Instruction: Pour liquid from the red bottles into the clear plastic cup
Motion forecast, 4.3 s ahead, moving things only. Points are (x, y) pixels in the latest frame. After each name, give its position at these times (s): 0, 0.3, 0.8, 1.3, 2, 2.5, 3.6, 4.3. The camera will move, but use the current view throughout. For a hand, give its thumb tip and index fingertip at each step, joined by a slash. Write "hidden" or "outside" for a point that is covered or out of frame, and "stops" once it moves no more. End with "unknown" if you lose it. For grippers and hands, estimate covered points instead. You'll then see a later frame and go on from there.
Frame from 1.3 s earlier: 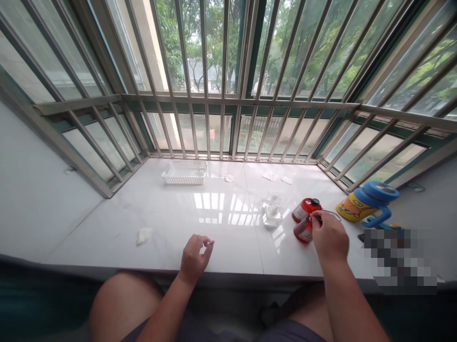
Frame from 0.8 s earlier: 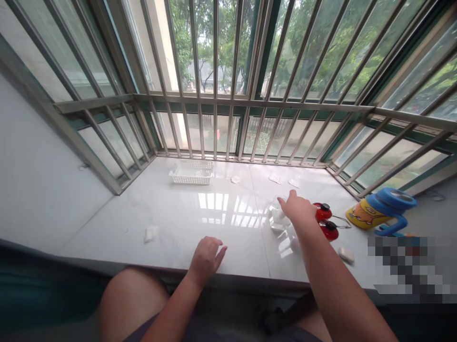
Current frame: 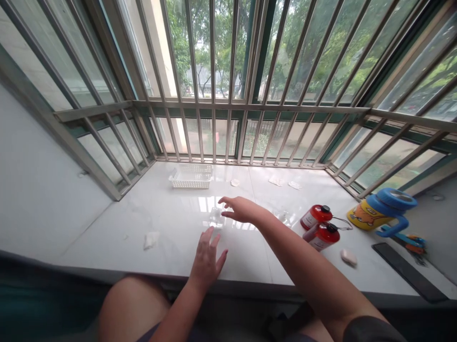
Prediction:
clear plastic cup: (216, 217) (202, 228) stops
clear plastic cup: (282, 219) (282, 219) (282, 219) (282, 219) (273, 212) stops
red bottle with black cap: (315, 218) (315, 218) (300, 213) (251, 212) (235, 228) (235, 228) (246, 249) (260, 238)
red bottle with black cap: (323, 237) (323, 237) (323, 237) (323, 237) (323, 237) (317, 239) (310, 211) (310, 211)
left hand: (222, 249)/(221, 236) (216, 241)/(210, 227) (214, 242)/(212, 231) (214, 242)/(212, 231) (214, 242)/(212, 232) (214, 242)/(212, 231) (216, 244)/(213, 232) (278, 258)/(262, 225)
right hand: (223, 214)/(221, 203) (271, 195)/(273, 187) (292, 200)/(301, 201) (244, 203)/(246, 197) (280, 210)/(274, 198) (312, 235)/(311, 218) (241, 241)/(243, 236) (252, 234)/(260, 223)

